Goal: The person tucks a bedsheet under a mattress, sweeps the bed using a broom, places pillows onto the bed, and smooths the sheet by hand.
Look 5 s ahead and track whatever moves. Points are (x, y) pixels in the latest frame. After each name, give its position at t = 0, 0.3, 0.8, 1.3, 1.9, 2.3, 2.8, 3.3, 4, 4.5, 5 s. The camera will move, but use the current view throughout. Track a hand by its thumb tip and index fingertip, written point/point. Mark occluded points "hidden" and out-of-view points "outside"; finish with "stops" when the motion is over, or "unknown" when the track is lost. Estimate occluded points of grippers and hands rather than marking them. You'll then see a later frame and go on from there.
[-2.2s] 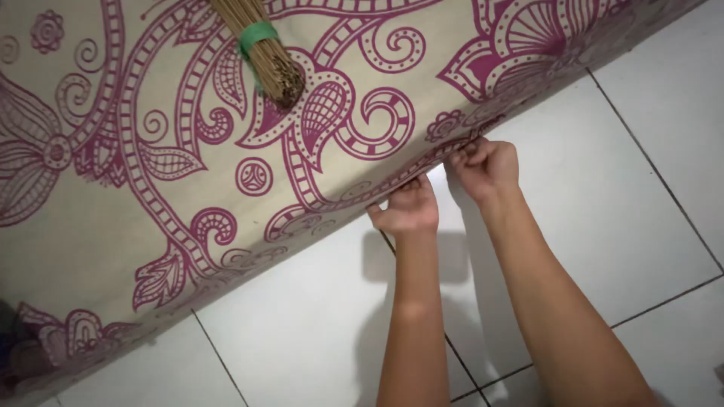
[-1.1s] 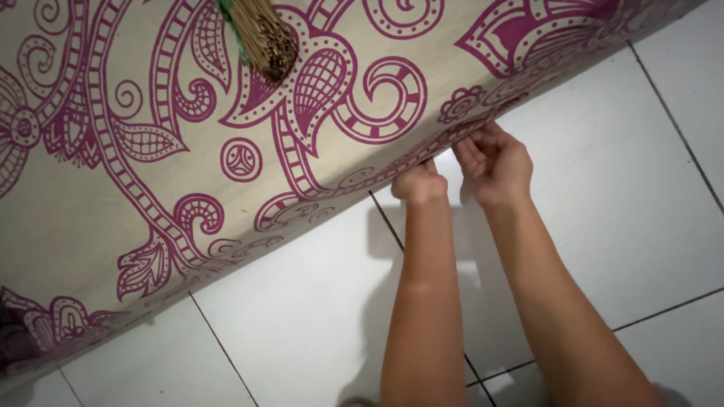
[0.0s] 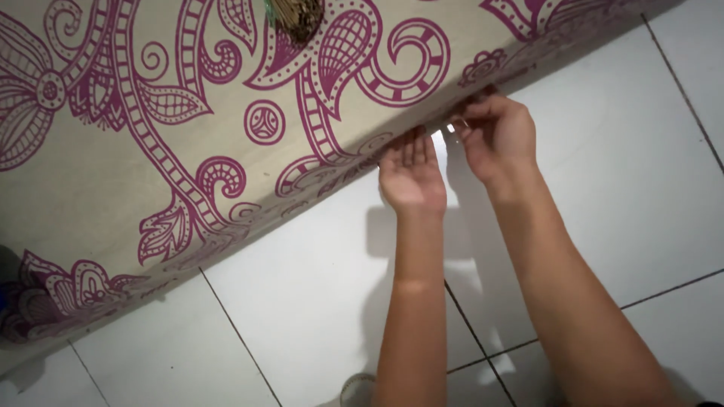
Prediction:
cream and magenta floral bedsheet: (243, 119) (246, 117) (264, 115) (253, 126) (251, 144) (247, 162) (264, 134) (251, 97) (237, 145) (252, 135) (292, 19)
left hand: (385, 150)/(401, 130) (376, 152)/(387, 125) (361, 148)/(367, 117) (338, 189)/(355, 178) (218, 262)/(242, 220) (215, 255)/(234, 211) (203, 255)/(243, 223) (151, 307)/(163, 280) (149, 301)/(167, 256) (160, 282)/(171, 246) (341, 182)/(356, 162)
right hand: (477, 107)/(474, 88) (480, 105)/(473, 92) (485, 89)/(474, 76) (425, 151)/(433, 152) (307, 206)/(297, 196) (305, 197)/(298, 181) (318, 191)/(308, 186) (244, 267)/(240, 253) (207, 265)/(200, 253) (227, 243)/(218, 240) (506, 68)/(491, 79)

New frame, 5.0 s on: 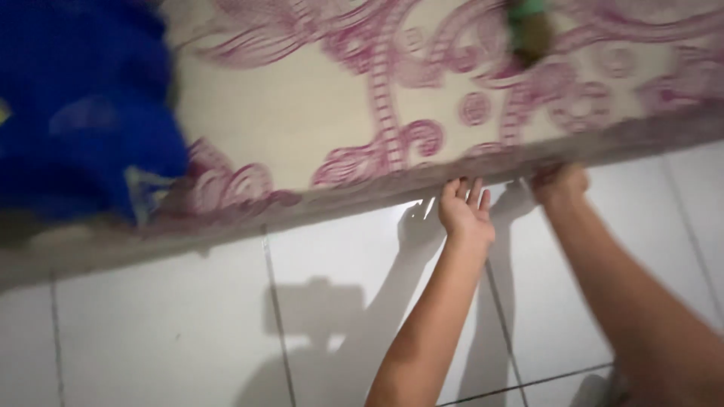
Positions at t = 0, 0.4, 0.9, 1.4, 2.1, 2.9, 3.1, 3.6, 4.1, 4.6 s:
cream and magenta floral bedsheet: (385, 102) (385, 102) (385, 102) (496, 38) (528, 29) (560, 32) (565, 33) (576, 35) (558, 40) (534, 53)
left hand: (450, 183)/(457, 175) (629, 158)/(624, 149) (637, 169)/(624, 167) (610, 178)/(600, 177) (579, 165)/(580, 161) (583, 151)/(608, 134) (587, 152)/(608, 135) (590, 145)/(610, 125) (593, 148)/(613, 129) (572, 154)/(588, 143)
right hand: (570, 147)/(559, 151) outside (667, 153)/(653, 154) (673, 141)/(656, 143) (675, 149)/(653, 144) (690, 148)/(668, 130) (700, 150)/(665, 129) (701, 151)/(665, 125) (668, 149)/(641, 137) (660, 166)/(632, 142)

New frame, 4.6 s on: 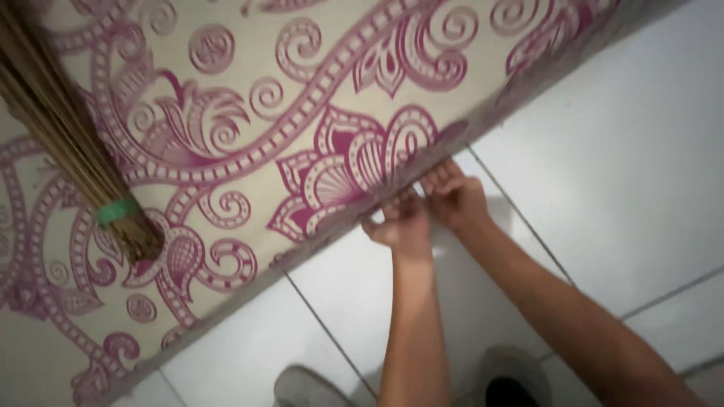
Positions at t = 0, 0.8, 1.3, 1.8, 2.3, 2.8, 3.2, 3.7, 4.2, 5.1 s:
cream and magenta floral bedsheet: (238, 147) (249, 162) (244, 154) (248, 155) (253, 161) (250, 157) (246, 162) (236, 161) (237, 163) (251, 166)
left hand: (354, 209)/(373, 182) (350, 209)/(371, 170) (354, 198)/(370, 171) (355, 196)/(375, 173) (342, 189)/(368, 156) (346, 195)/(374, 167) (358, 184)/(373, 164) (365, 183)/(377, 171) (366, 185)/(380, 171) (351, 199)/(378, 169)
right hand: (448, 188)/(432, 149) (448, 168)/(437, 150) (445, 171)/(429, 152) (447, 174)/(431, 151) (440, 156)/(431, 141) (446, 184)/(434, 154) (442, 167)/(430, 151) (443, 140)/(427, 139) (454, 153)/(439, 144) (462, 162)/(438, 140)

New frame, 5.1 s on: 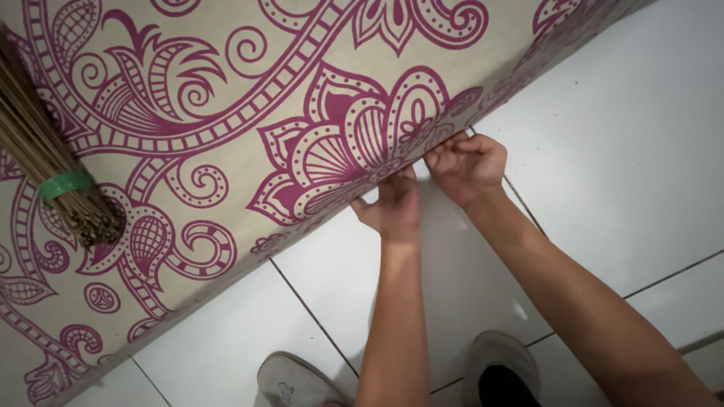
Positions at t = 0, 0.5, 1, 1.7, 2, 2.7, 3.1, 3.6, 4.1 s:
cream and magenta floral bedsheet: (232, 141) (236, 141) (234, 143) (189, 120) (189, 120) (189, 120) outside outside outside
left hand: (344, 180)/(374, 149) (336, 179)/(372, 140) (320, 164)/(355, 120) (415, 176)/(435, 152) (498, 151)/(520, 122) (500, 128)/(521, 108) (492, 112)/(505, 100) (490, 75)/(512, 48) (497, 82)/(520, 43)
right hand: (466, 142)/(441, 118) (467, 139)/(454, 130) (444, 139)/(434, 130) (501, 131)/(497, 123) (690, 65)/(681, 49) (682, 44)/(656, 49) (622, 48)/(602, 12) (604, 39)/(586, 16) (604, 60)/(597, 22)

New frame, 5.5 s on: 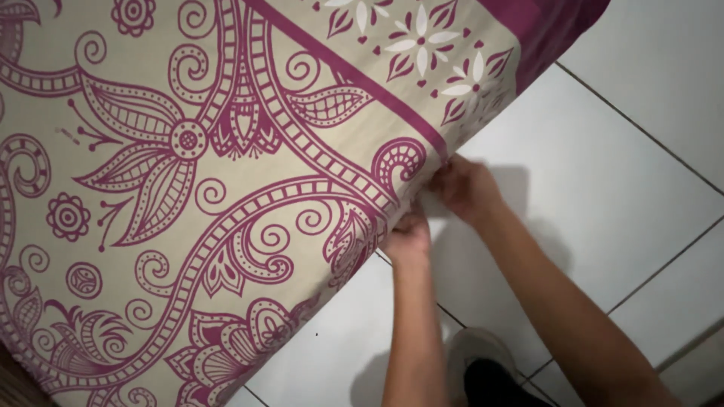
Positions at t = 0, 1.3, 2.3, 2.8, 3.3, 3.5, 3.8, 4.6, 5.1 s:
cream and magenta floral bedsheet: (232, 175) (240, 185) (232, 160) (228, 183) (226, 187) (228, 188) (229, 186) (205, 217) (216, 221)
left hand: (367, 209)/(383, 186) (360, 197)/(377, 167) (361, 183)/(379, 156) (365, 215)/(376, 207) (358, 226)/(364, 219) (348, 229)/(359, 210) (343, 224)/(354, 200) (313, 289)/(318, 268) (302, 278)/(310, 254)
right hand: (448, 159)/(431, 153) (440, 164)/(425, 148) (421, 123)/(429, 109) (447, 158)/(435, 131) (450, 158)/(446, 145) (449, 156)/(448, 145) (449, 155)/(448, 143) (396, 235)/(378, 215) (398, 231)/(382, 219)

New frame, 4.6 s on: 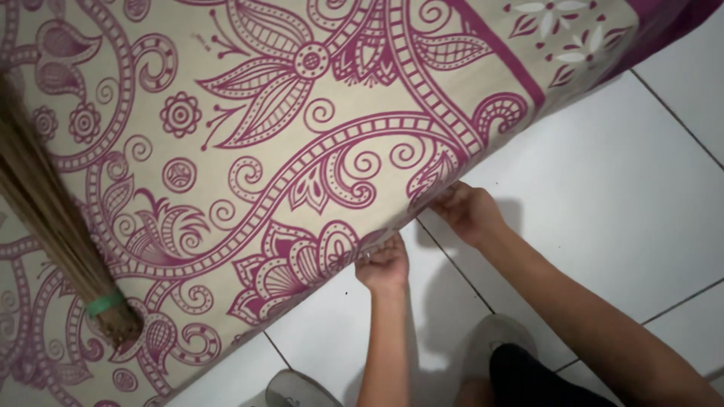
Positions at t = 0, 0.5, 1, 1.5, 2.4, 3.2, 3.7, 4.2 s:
cream and magenta floral bedsheet: (260, 164) (267, 171) (261, 169) (273, 149) (308, 91) (372, 34) (371, 44) (330, 68)
left hand: (356, 245)/(364, 226) (347, 232)/(358, 212) (371, 229)/(392, 223) (421, 175)/(437, 158) (461, 173)/(471, 159) (498, 108)/(515, 98) (492, 111)/(512, 96) (488, 129)/(500, 124)
right hand: (453, 202)/(436, 183) (457, 197)/(445, 184) (467, 184)/(458, 178) (503, 155)/(484, 132) (611, 87)/(603, 83) (639, 14)/(624, 11) (634, 2)/outside (638, 33)/(636, 24)

